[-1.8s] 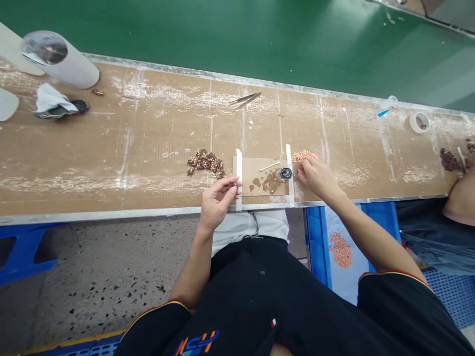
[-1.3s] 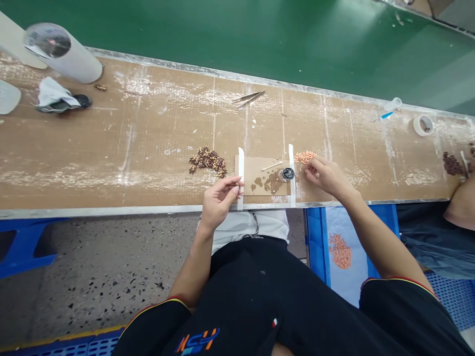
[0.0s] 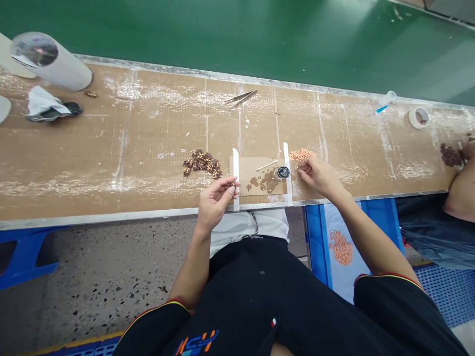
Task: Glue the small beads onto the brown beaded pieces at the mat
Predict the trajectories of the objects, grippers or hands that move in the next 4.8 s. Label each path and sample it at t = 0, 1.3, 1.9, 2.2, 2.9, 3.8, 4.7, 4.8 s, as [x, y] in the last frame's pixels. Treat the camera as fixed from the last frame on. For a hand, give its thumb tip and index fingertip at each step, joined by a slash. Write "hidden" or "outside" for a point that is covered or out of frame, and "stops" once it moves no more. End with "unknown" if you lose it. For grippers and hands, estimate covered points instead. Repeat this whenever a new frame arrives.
brown beaded piece: [235, 184] [235, 185] [235, 184] [235, 184] [236, 186] [236, 187] [246, 196] [250, 202]
small orange bead: hidden hidden hidden hidden [288, 168] [287, 168] [275, 194] [266, 204]
left hand: [237, 187]/[236, 179] [235, 188]/[237, 179] [236, 187]/[237, 179] [237, 187]/[237, 179] [237, 188]/[237, 181] [236, 189]/[237, 181] [247, 198]/[246, 193] [252, 205]/[251, 197]
right hand: [300, 170]/[300, 171] [306, 168]/[309, 170] [308, 169]/[310, 170] [305, 168]/[310, 170] [289, 171]/[294, 173] [286, 171]/[292, 173] [274, 193]/[277, 200] [267, 202]/[269, 209]

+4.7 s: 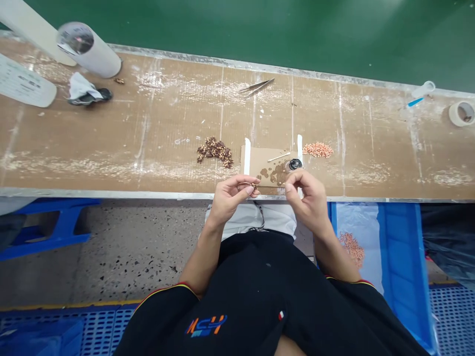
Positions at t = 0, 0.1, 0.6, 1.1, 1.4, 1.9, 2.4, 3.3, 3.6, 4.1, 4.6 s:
brown beaded piece: [255, 185] [260, 192] [286, 207] [286, 202] [281, 203] [276, 197] [277, 191] [273, 194] [268, 198] [318, 178] [408, 152]
small orange bead: [284, 185] [274, 194] [276, 201] [274, 200] hidden hidden hidden hidden hidden hidden hidden
left hand: [255, 187]/[255, 182] [260, 194]/[260, 187] [278, 208]/[275, 198] [278, 205]/[277, 195] [273, 206]/[277, 197] [267, 203]/[269, 195] [267, 198]/[270, 192] [265, 197]/[262, 198] [262, 200]/[259, 201] [195, 156]/[193, 157] [197, 169]/[192, 169]
right hand: [284, 184]/[286, 191] [275, 191]/[277, 199] [276, 202]/[278, 210] [275, 201]/[278, 208] [268, 203]/[274, 208] [263, 198]/[268, 204] [267, 193]/[270, 200] [260, 195]/[266, 203] [257, 198]/[264, 206] [316, 179]/[316, 186] [409, 154]/[409, 157]

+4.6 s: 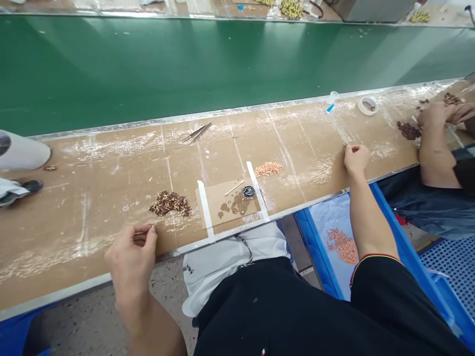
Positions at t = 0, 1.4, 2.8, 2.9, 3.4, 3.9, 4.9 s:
brown beaded piece: [152, 226] [209, 221] stops
left hand: [154, 230]/[151, 231] [209, 223]/[212, 216] [210, 224]/[212, 216] [210, 224]/[212, 215] [208, 223]/[210, 213] stops
right hand: [348, 147]/[349, 149] [271, 179]/[271, 184] [274, 181]/[278, 182] [274, 180]/[278, 181] [257, 190]/[263, 191] stops

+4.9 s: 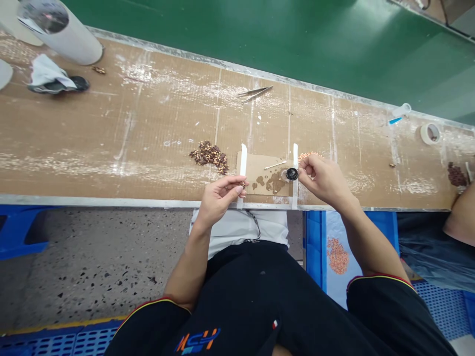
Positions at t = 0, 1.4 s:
brown beaded piece: [244, 185] [277, 209]
small orange bead: [298, 171] [267, 202]
left hand: [245, 187]/[245, 180] [272, 208]/[272, 198]
right hand: [298, 172]/[305, 174] [265, 203]/[270, 209]

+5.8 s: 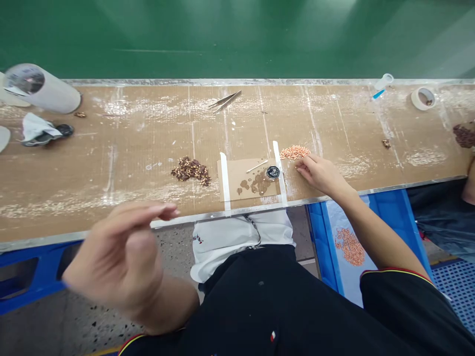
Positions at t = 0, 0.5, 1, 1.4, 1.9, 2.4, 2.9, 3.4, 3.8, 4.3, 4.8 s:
brown beaded piece: hidden hidden [207, 182] [196, 184] [212, 186] [239, 192] [234, 189] [234, 190] [233, 191] [236, 192] [250, 208]
small orange bead: hidden hidden hidden hidden hidden [290, 171] [280, 170] [279, 171] [279, 170] [284, 164] [258, 207]
right hand: [298, 168]/[298, 172] [299, 169]/[298, 173] [299, 173]/[304, 176] [301, 173]/[305, 177] [302, 173]/[306, 177] [290, 176]/[295, 178] [281, 171]/[286, 174] [280, 171]/[284, 174] [280, 171]/[283, 174] [285, 167]/[290, 171] [259, 206]/[263, 215]

